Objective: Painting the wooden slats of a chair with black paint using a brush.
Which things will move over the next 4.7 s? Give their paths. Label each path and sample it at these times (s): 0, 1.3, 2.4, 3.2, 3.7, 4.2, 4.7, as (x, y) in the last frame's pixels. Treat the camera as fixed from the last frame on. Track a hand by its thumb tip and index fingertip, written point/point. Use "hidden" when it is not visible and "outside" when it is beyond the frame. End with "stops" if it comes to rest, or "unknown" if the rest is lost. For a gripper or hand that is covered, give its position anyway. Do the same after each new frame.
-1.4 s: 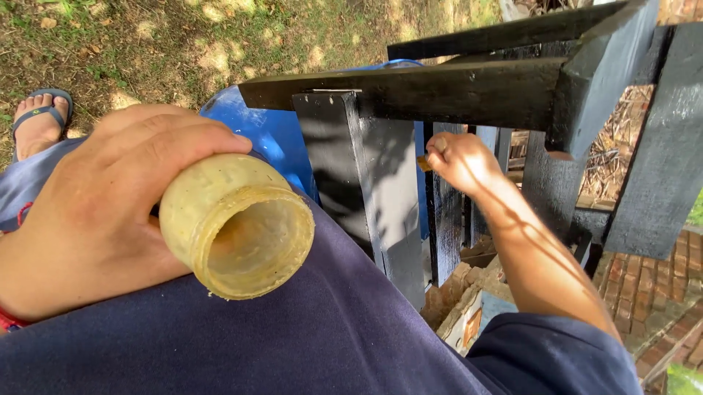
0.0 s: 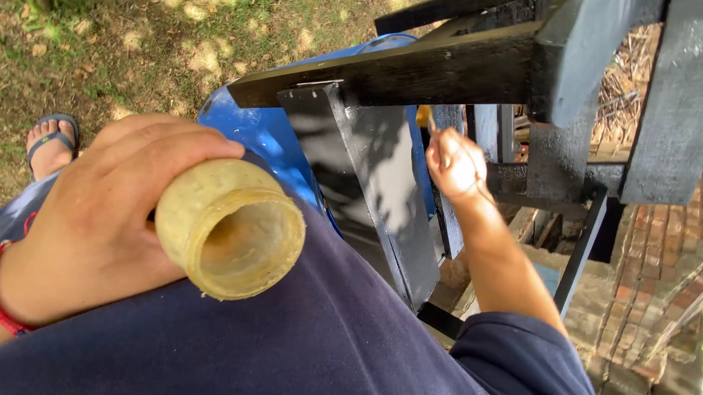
yellowish glass jar: (230, 228) (302, 176) (303, 152) (322, 159) (322, 161) (326, 161) (307, 164)
small wooden-handled paintbrush: (431, 126) (480, 272) hidden hidden (430, 110) (460, 198) (475, 224)
left hand: (242, 231)/(235, 151) (309, 202)/(340, 154) (300, 184)/(330, 112) (330, 171)/(351, 133) (319, 187)/(348, 124) (318, 213)/(365, 130) (305, 212)/(346, 127)
right hand: (437, 142)/(438, 162) (484, 277)/(476, 271) (451, 98)/(443, 89) (483, 252)/(481, 256) (434, 107)/(436, 114) (465, 208)/(471, 212) (490, 222)/(488, 225)

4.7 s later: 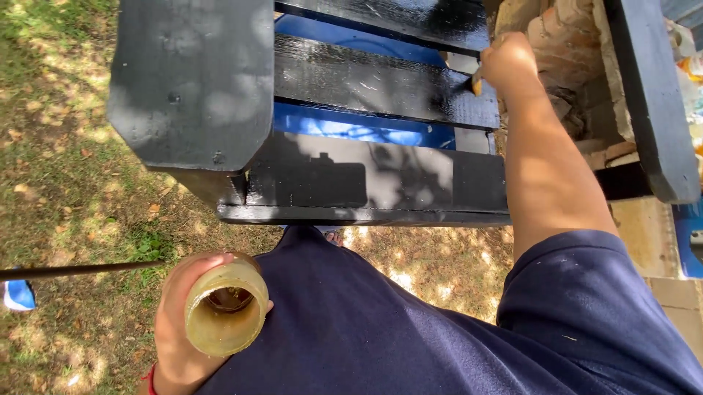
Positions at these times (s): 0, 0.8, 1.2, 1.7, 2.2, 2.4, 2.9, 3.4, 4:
yellowish glass jar: (226, 306) (211, 344) (228, 337) (260, 303) (268, 308) (256, 310) (265, 289) (252, 293) (227, 297)
small wooden-handled paintbrush: (480, 75) (367, 63) (280, 54) (419, 121) (289, 98) (301, 114) (282, 101) (300, 91) (517, 90)
left hand: (270, 315)/(217, 262) (260, 328)/(197, 303) (273, 328)/(211, 295) (286, 304)/(255, 261) (300, 313)/(260, 266) (290, 307)/(243, 269) (292, 295)/(252, 248) (283, 299)/(242, 252) (281, 296)/(246, 256)
right hand: (491, 54)/(492, 60) outside/(279, 28) (290, 38)/(293, 58) (432, 124)/(426, 114) (293, 103)/(281, 99) (306, 102)/(302, 111) (299, 99)/(286, 100) (296, 98)/(281, 103) (525, 77)/(523, 111)

